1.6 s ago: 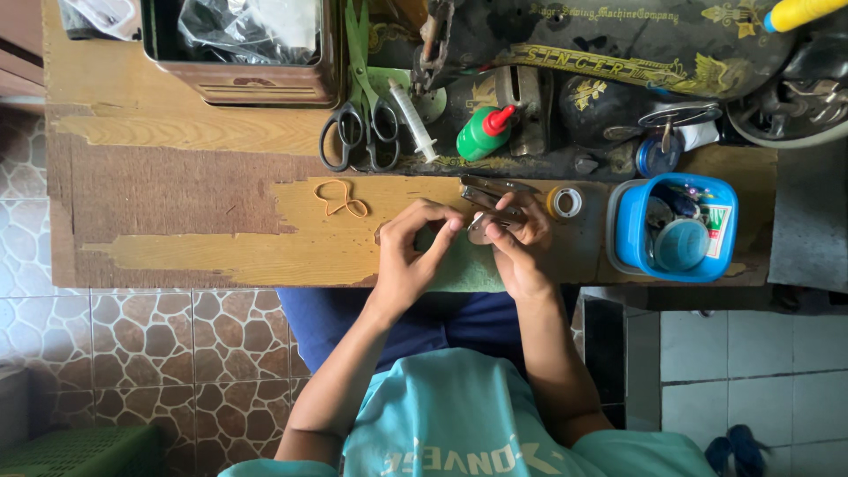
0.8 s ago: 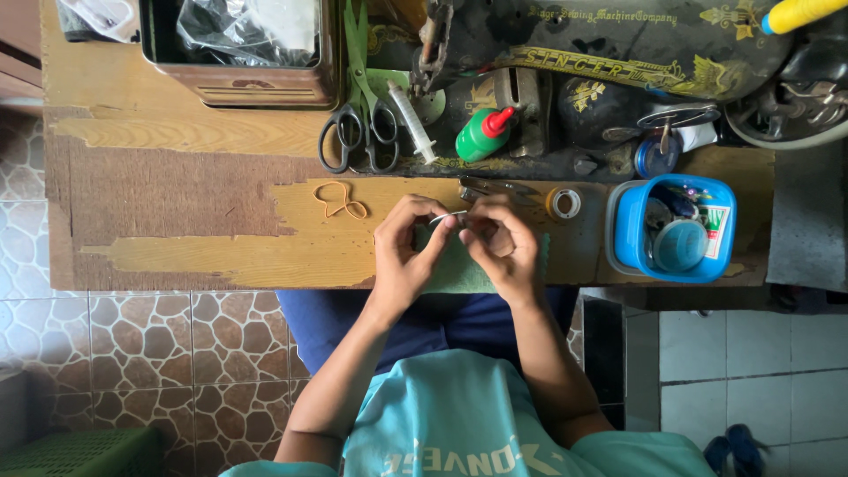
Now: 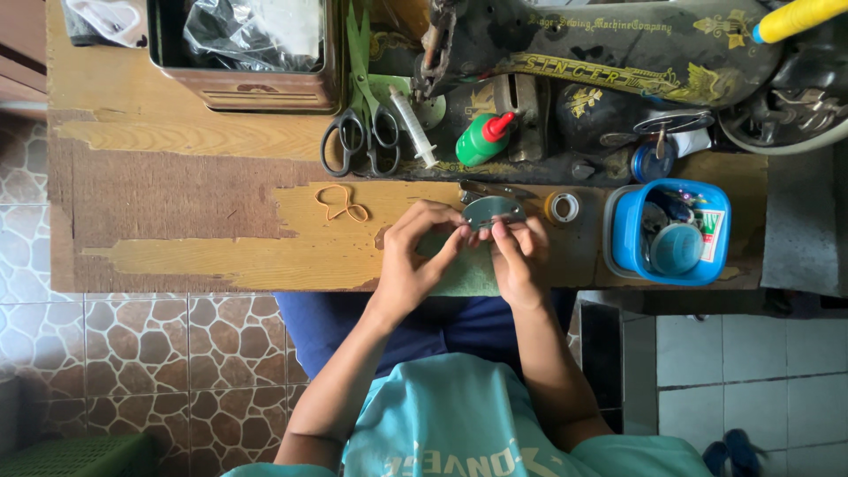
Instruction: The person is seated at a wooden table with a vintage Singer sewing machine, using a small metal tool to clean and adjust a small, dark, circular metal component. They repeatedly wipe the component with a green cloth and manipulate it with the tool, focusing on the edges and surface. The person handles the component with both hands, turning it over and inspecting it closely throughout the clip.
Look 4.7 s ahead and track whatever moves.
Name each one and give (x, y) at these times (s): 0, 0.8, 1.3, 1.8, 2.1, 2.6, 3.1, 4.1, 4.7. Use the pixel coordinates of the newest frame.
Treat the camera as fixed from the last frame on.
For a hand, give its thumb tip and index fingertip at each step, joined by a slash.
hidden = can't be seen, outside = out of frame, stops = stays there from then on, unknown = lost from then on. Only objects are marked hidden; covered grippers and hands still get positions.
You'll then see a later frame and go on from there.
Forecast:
semicircular metal needle plate: (493, 212) (473, 236) (478, 230) (464, 225) (463, 224) (465, 221) (471, 218) (484, 222) (475, 211)
left hand: (463, 234)/(459, 220) (456, 227)/(451, 219) (456, 228)/(447, 207) (448, 222)/(444, 209) (442, 219)/(442, 205) (441, 223)/(450, 202) (441, 224)/(451, 205) (451, 230)/(447, 224) (472, 241)/(455, 237)
right hand: (499, 229)/(500, 223) (461, 252)/(469, 237) (472, 240)/(480, 232) (471, 235)/(471, 221) (477, 236)/(479, 210) (488, 231)/(484, 209) (486, 224)/(521, 175) (496, 221)/(502, 206) (489, 225)/(502, 205)

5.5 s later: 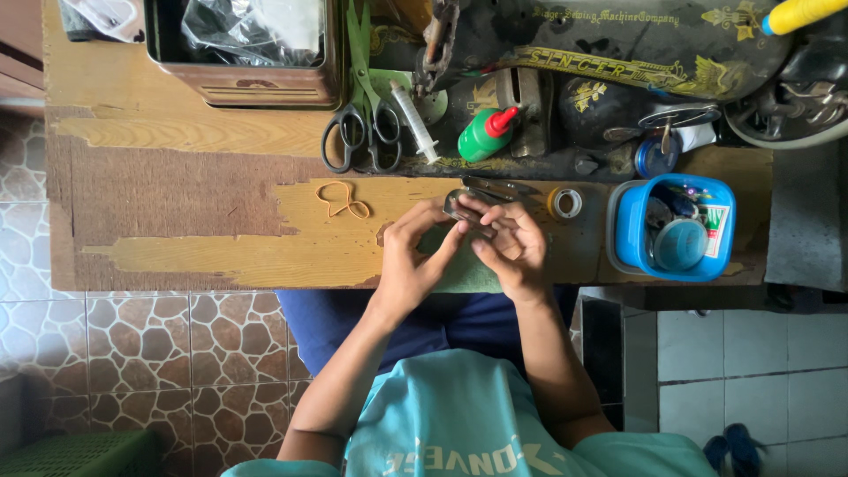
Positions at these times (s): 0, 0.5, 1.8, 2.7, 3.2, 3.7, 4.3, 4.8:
semicircular metal needle plate: (466, 211) (457, 195) (467, 193) (442, 186) (436, 188) (439, 194) (438, 195) (446, 199)
left hand: (463, 228)/(453, 221) (447, 218)/(446, 216) (456, 221)/(461, 204) (454, 215)/(454, 202) (453, 215)/(444, 199) (453, 216)/(445, 202) (449, 218)/(435, 212) (438, 213)/(424, 213)
right hand: (477, 241)/(487, 221) (479, 240)/(483, 225) (491, 245)/(478, 209) (469, 257)/(459, 210) (467, 256)/(456, 209) (469, 258)/(460, 212) (467, 252)/(457, 220) (467, 232)/(470, 206)

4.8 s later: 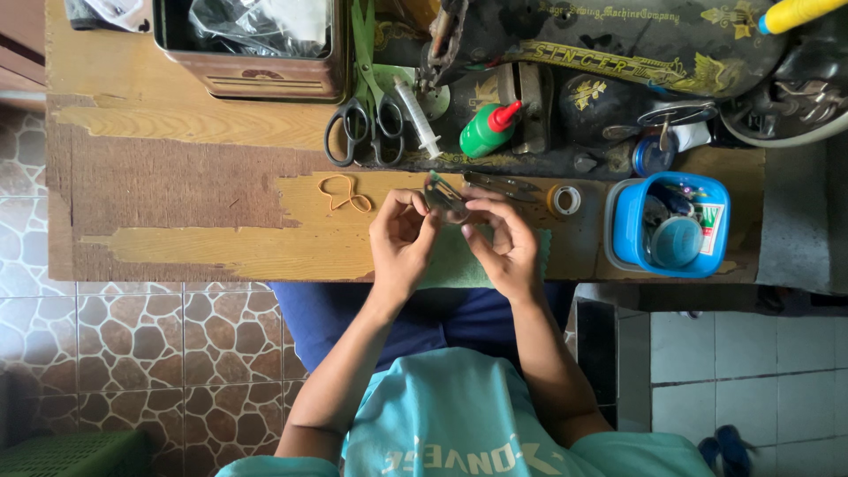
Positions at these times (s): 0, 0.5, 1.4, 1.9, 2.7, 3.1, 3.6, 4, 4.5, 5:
semicircular metal needle plate: (445, 199) (454, 201) (479, 202) stops
left hand: (437, 213)/(423, 212) (440, 218)/(423, 180) (467, 224)/(461, 185) (472, 232)/(464, 185) (457, 218)/(455, 185) stops
right hand: (465, 231)/(468, 205) (462, 232)/(482, 192) (477, 227)/(488, 210) (481, 225)/(482, 220) (482, 223)/(500, 186) stops

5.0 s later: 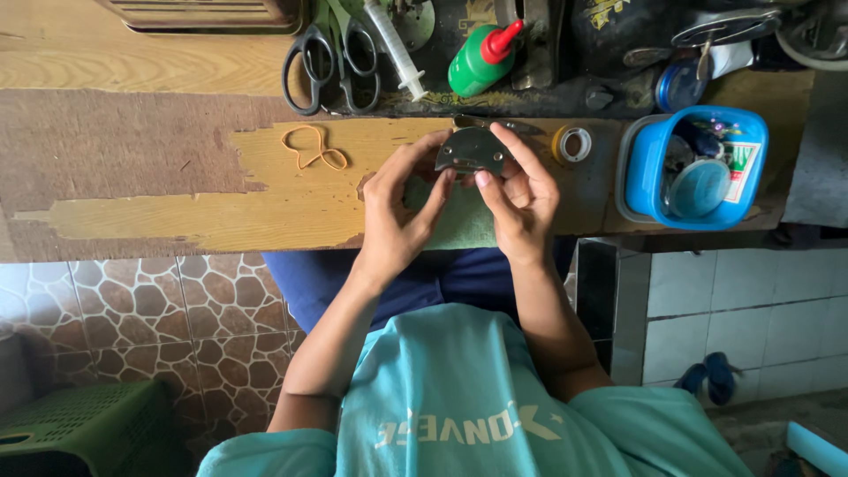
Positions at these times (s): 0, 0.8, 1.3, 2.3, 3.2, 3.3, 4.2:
left hand: (452, 175)/(444, 132) (448, 179)/(442, 132) (452, 181)/(440, 132) (445, 177)/(444, 124) (449, 168)/(432, 127) (453, 175)/(439, 137) (450, 169)/(445, 158)
right hand: (481, 175)/(496, 124) (480, 179)/(501, 125) (482, 172)/(496, 119) (466, 180)/(484, 118) (477, 172)/(477, 150) (479, 172)/(487, 154) (479, 173)/(487, 168)

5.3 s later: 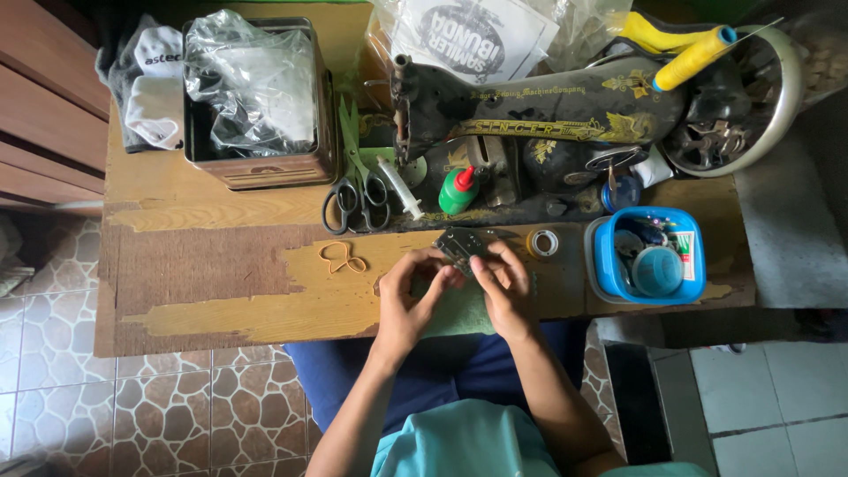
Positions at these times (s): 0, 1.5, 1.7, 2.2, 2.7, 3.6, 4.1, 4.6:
semicircular metal needle plate: (462, 248) (454, 259) (463, 262) (464, 254) (455, 259) (454, 264) (449, 267) (451, 271)
left hand: (451, 268)/(447, 255) (439, 260)/(436, 258) (447, 265)/(442, 273) (445, 264)/(438, 271) (440, 261)/(440, 256) (448, 264)/(440, 256) (446, 267)/(434, 271) (448, 270)/(431, 276)
right hand: (476, 264)/(474, 256) (468, 275)/(453, 267) (485, 272)/(475, 261) (474, 274)/(477, 252) (466, 278)/(462, 257) (460, 277)/(472, 266) (462, 283)/(479, 274) (462, 287)/(479, 278)

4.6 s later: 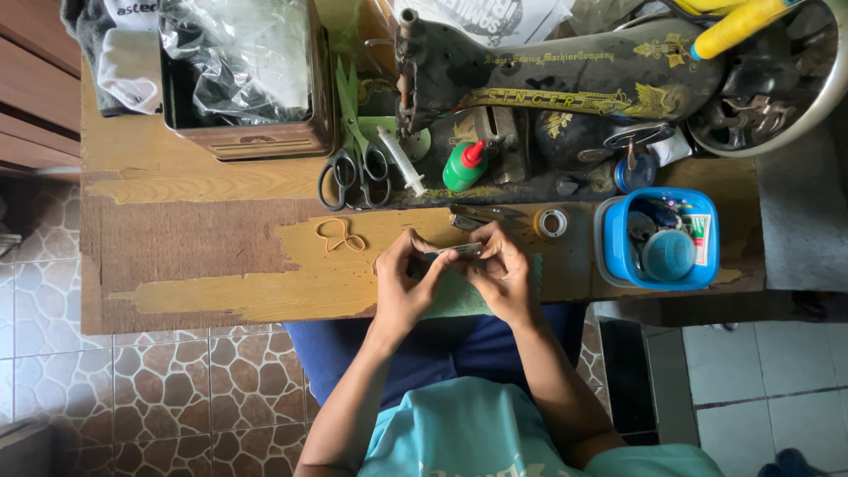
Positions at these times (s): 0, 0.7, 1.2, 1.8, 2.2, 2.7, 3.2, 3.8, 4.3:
semicircular metal needle plate: (454, 252) (459, 248) (469, 250) (465, 242) stops
left hand: (452, 252)/(433, 258) (452, 249)/(439, 239) (476, 278)/(456, 230) (476, 268)/(453, 228) (476, 269)/(454, 226) (470, 265)/(455, 225) (466, 260)/(454, 229) (468, 265)/(452, 214) (461, 252)/(442, 245)
right hand: (466, 268)/(484, 260) (470, 260)/(466, 250) (493, 246)/(484, 240) (488, 250)/(477, 242) (487, 251)/(477, 239) (483, 256)/(476, 229) (475, 254)/(486, 216) (477, 249)/(490, 209) (475, 253)/(479, 245)

